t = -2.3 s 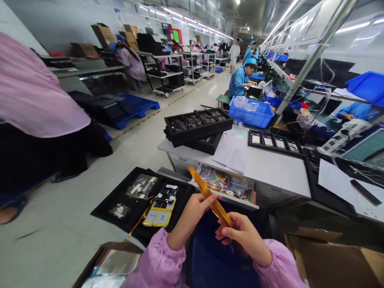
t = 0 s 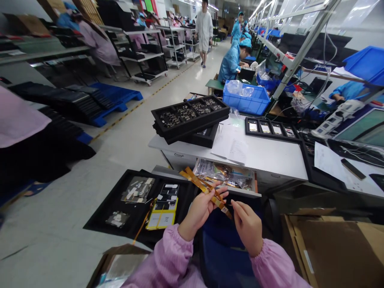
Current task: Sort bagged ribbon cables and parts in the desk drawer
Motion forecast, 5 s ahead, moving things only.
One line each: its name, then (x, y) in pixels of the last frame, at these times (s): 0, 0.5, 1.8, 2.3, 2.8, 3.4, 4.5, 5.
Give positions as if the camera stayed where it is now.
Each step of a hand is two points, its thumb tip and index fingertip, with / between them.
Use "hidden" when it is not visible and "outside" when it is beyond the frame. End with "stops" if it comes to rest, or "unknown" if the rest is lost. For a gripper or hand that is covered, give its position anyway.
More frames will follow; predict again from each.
bunch of orange ribbon cables: (209, 192) (210, 194) (228, 235) (228, 225) (221, 226) (208, 226) hidden hidden
clear zip bag of ribbon cables: (226, 174) (226, 174) (226, 174) (221, 175) (220, 174) (206, 203) (228, 230) (217, 222)
right hand: (238, 209)/(230, 201) (226, 213)/(223, 199) (218, 237)/(206, 220) (225, 227)/(219, 231) unknown

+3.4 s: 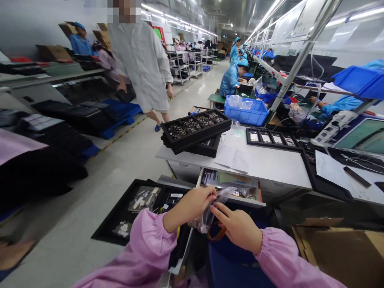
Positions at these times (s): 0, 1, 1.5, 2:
clear zip bag of ribbon cables: (213, 210) (237, 243) (226, 233) (237, 244)
left hand: (213, 196)/(215, 199) (225, 228)/(228, 231) (230, 238)/(234, 241) (224, 231)/(226, 236)
right hand: (227, 226)/(210, 210) (226, 230)/(226, 236) (218, 220)/(216, 224) (226, 223)/(227, 233)

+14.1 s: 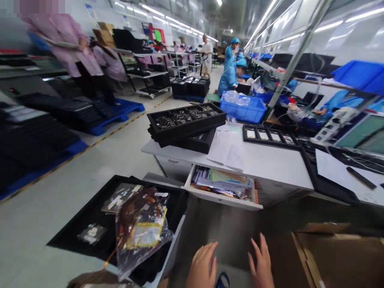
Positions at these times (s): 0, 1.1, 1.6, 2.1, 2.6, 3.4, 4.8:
small clear bag of parts: hidden (238, 190) (240, 190) (241, 189) (246, 184) (247, 185) hidden
left hand: (210, 259)/(218, 244) (220, 188)/(223, 190) (225, 192)/(226, 194) (226, 184)/(227, 186) (220, 189)/(222, 189) (222, 189)/(223, 191) (219, 188)/(219, 187)
right hand: (249, 242)/(250, 234) (240, 187)/(239, 189) (256, 183)/(255, 184) (243, 190)/(243, 190) (251, 183)/(250, 184) (250, 184)/(247, 184) (246, 193)/(238, 192)

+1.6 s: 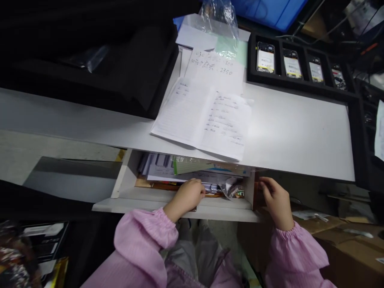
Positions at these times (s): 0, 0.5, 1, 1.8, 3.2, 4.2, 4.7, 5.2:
small clear bag of parts: (230, 189) (232, 186) (242, 177) (243, 179) hidden hidden hidden hidden
left hand: (202, 194)/(204, 197) (202, 188)/(205, 188) (192, 193)/(196, 190) (196, 191)/(199, 193) (188, 193)/(188, 193) (181, 181)/(183, 177) (174, 185)/(181, 176) (173, 181)/(183, 172)
right hand: (263, 184)/(259, 181) (236, 189)/(235, 190) (252, 180)/(248, 179) (248, 181)/(244, 177) (240, 196)/(225, 191) (230, 199)/(226, 197) (228, 202)/(221, 200) (223, 209)/(219, 192)

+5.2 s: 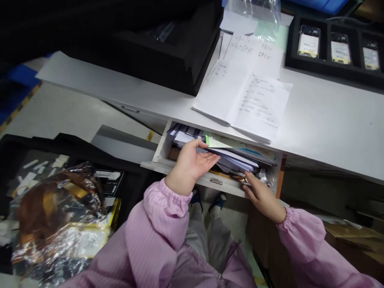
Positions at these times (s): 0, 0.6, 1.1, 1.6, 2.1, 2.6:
stack of papers with green folder: (223, 153) (223, 153) (224, 153) (222, 156) (215, 156) (215, 156)
white desk drawer: (216, 163) (216, 163) (216, 163) (216, 163) (219, 167) (219, 174)
left hand: (208, 147)/(213, 146) (207, 147)/(210, 145) (204, 151)/(210, 149) (182, 173)/(180, 157) (206, 185)/(211, 187) (208, 193)/(210, 192)
right hand: (245, 186)/(241, 173) (247, 178)/(244, 177) (251, 171)/(255, 170) (250, 168)/(249, 171) (240, 199)/(236, 190) (240, 206)/(236, 195)

